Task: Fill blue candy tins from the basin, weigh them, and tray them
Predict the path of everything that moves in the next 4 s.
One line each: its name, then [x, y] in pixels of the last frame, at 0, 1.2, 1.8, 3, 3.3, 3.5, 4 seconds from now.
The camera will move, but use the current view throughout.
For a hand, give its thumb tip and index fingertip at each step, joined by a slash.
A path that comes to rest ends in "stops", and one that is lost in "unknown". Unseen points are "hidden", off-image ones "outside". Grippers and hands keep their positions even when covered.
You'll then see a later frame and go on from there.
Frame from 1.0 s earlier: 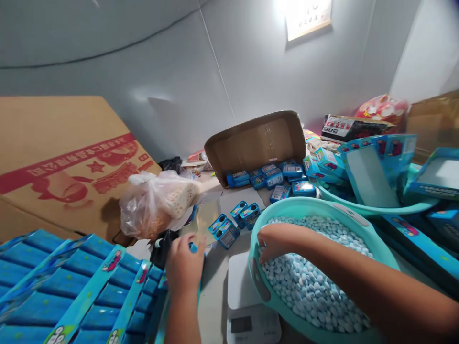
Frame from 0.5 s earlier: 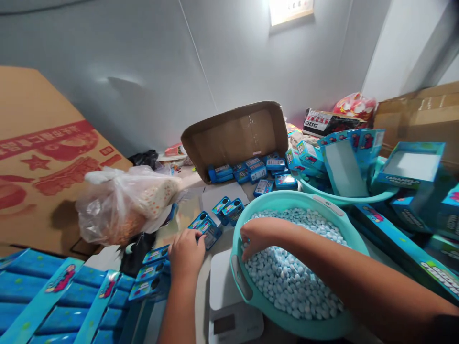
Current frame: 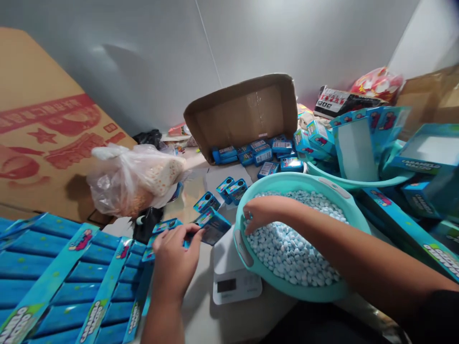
blue candy tin: [213, 226] [220, 236] stops
left hand: [202, 230]/[199, 232] [197, 225]/[202, 226] [192, 227]/[202, 226] [187, 231]/[198, 231] stops
right hand: [247, 235]/[249, 220] [258, 233]/[252, 227] [239, 213]/[238, 210] [213, 225]/[215, 226] [212, 227]/[214, 228] [212, 229]/[212, 231] [212, 231]/[213, 232]

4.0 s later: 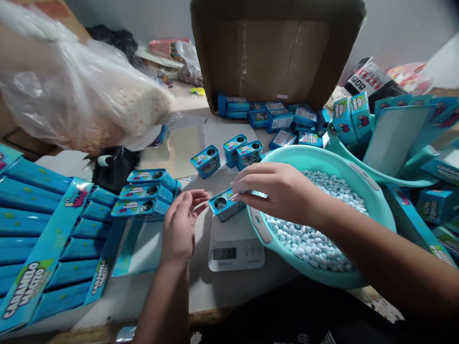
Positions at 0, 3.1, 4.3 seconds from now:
right hand: [237, 198]/[234, 199] [267, 201]/[261, 186] [266, 201]/[261, 185]

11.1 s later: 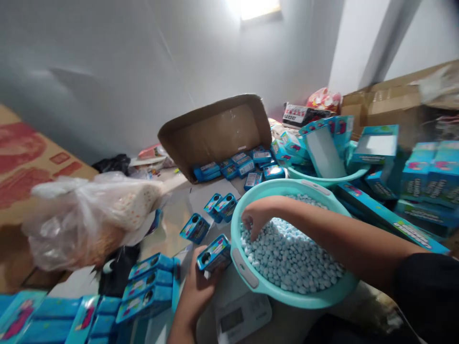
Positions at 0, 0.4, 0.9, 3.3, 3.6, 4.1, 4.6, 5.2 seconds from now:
left hand: [221, 263]/[211, 250] [184, 268]/[174, 241] [176, 260]/[179, 244] [205, 248]/[211, 239] [143, 270]/[175, 244] [146, 267]/[174, 246] [137, 275]/[174, 246] [139, 275]/[179, 248]
right hand: [255, 246]/[249, 231] [252, 232]/[248, 226] [250, 237]/[252, 235] [250, 229]/[252, 226] [248, 232]/[249, 224] stops

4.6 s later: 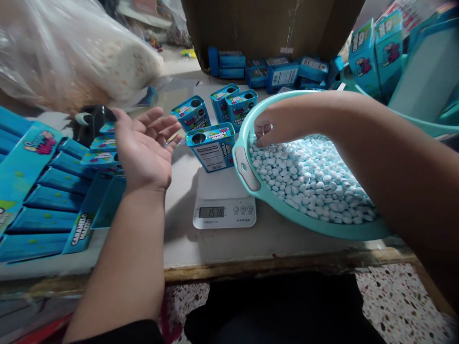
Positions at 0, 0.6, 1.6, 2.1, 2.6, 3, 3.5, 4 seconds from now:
left hand: [87, 101]/[159, 112] [90, 102]/[166, 116] [95, 99]/[172, 118] [96, 100]/[171, 118] [102, 107]/[175, 120] [100, 107]/[173, 120] [104, 105]/[172, 119] [111, 101]/[169, 119]
right hand: [259, 145]/[264, 140] [258, 144]/[264, 140] [254, 143]/[263, 139] [254, 143]/[264, 139] [254, 143]/[266, 138] [253, 143]/[267, 137] [250, 144]/[265, 139] [262, 160]/[263, 148]

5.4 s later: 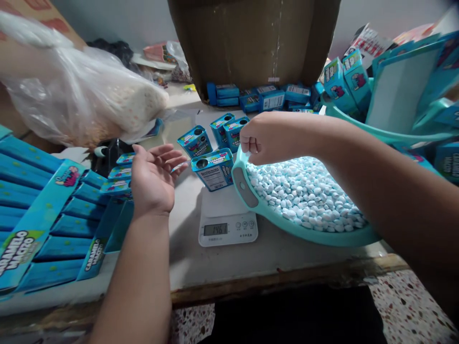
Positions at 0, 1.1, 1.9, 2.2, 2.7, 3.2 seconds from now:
left hand: [127, 141]/[171, 149] [154, 145]/[181, 153] [165, 148]/[184, 154] stops
right hand: [251, 158]/[249, 154] [254, 123]/[252, 130] [257, 180]/[254, 166] [261, 181]/[257, 172] [266, 174]/[260, 170] [263, 164]/[254, 165]

